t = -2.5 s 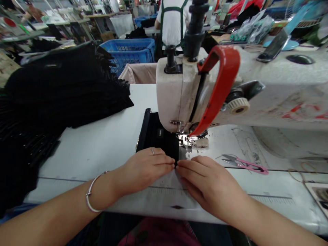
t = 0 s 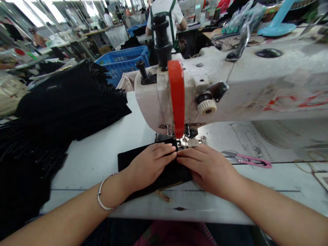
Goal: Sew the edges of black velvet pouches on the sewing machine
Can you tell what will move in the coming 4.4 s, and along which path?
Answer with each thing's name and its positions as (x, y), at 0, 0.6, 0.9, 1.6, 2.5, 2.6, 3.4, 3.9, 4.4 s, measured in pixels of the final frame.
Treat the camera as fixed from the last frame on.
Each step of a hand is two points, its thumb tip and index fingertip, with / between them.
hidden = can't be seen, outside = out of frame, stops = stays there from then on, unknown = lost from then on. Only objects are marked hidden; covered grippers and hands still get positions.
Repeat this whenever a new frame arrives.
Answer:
black velvet pouch: (151, 171) (146, 156) (148, 153) (143, 136) (143, 136) (143, 135) (142, 131) (142, 131) (138, 134)
left hand: (165, 162)/(178, 155) (178, 190)/(180, 166) (174, 182)/(179, 163) (171, 155)/(175, 145) (172, 152)/(176, 151) (172, 151)/(176, 150) (171, 144)/(176, 144) (171, 144)/(176, 143) (168, 145)/(175, 143)
right hand: (191, 164)/(177, 161) (190, 159)/(180, 158) (189, 160)/(177, 154) (193, 151)/(186, 147) (181, 154)/(178, 154) (181, 153)/(178, 153) (183, 147)/(179, 145) (183, 147)/(179, 146) (180, 148)/(178, 149)

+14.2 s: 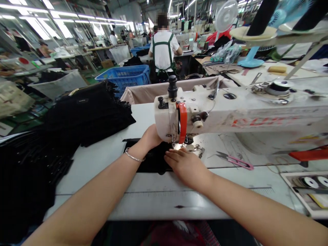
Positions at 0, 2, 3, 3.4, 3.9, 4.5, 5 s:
black velvet pouch: (151, 159) (148, 158) (148, 158) (147, 158) (150, 155) (148, 154) (149, 152)
metal swing-away seam guide: (195, 150) (195, 150) (195, 150) (192, 157) (191, 149) stops
left hand: (171, 134)/(171, 130) (166, 158)/(176, 153) (165, 157)/(176, 153) (165, 157)/(175, 153) (171, 171)/(177, 163) (169, 171)/(179, 159) (170, 169)/(178, 160)
right hand: (171, 164)/(164, 158) (216, 161)/(210, 153) (194, 138)/(194, 137) (197, 156)/(192, 150) (186, 174)/(181, 173) (184, 175)/(180, 176) (183, 166)/(176, 157)

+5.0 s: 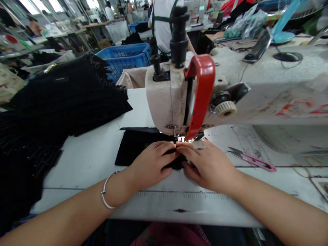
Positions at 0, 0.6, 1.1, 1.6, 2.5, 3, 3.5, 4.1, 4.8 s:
black velvet pouch: (145, 145) (146, 142) (149, 144) (148, 143) (145, 143) (145, 142) (144, 139) (145, 136) (148, 137)
left hand: (169, 165)/(180, 155) (171, 157)/(179, 149) (173, 163)/(179, 160) (173, 155)/(177, 153) (173, 149)/(177, 145) (174, 154)/(178, 151) (173, 150)/(176, 149) (175, 151)/(178, 149) (174, 155)/(179, 154)
right hand: (186, 163)/(177, 151) (187, 169)/(179, 165) (190, 172)/(182, 172) (186, 168)/(181, 166) (182, 160)/(176, 160) (182, 161)/(176, 162) (181, 159)/(176, 161) (180, 162)/(175, 158) (189, 166)/(183, 163)

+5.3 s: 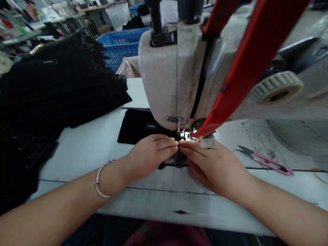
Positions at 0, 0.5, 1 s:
black velvet pouch: (146, 128) (144, 119) (142, 118)
left hand: (169, 152)/(179, 150) (172, 137)/(175, 140) (161, 132)/(172, 129)
right hand: (191, 161)/(180, 152) (187, 154)/(182, 149) (188, 154)/(180, 145)

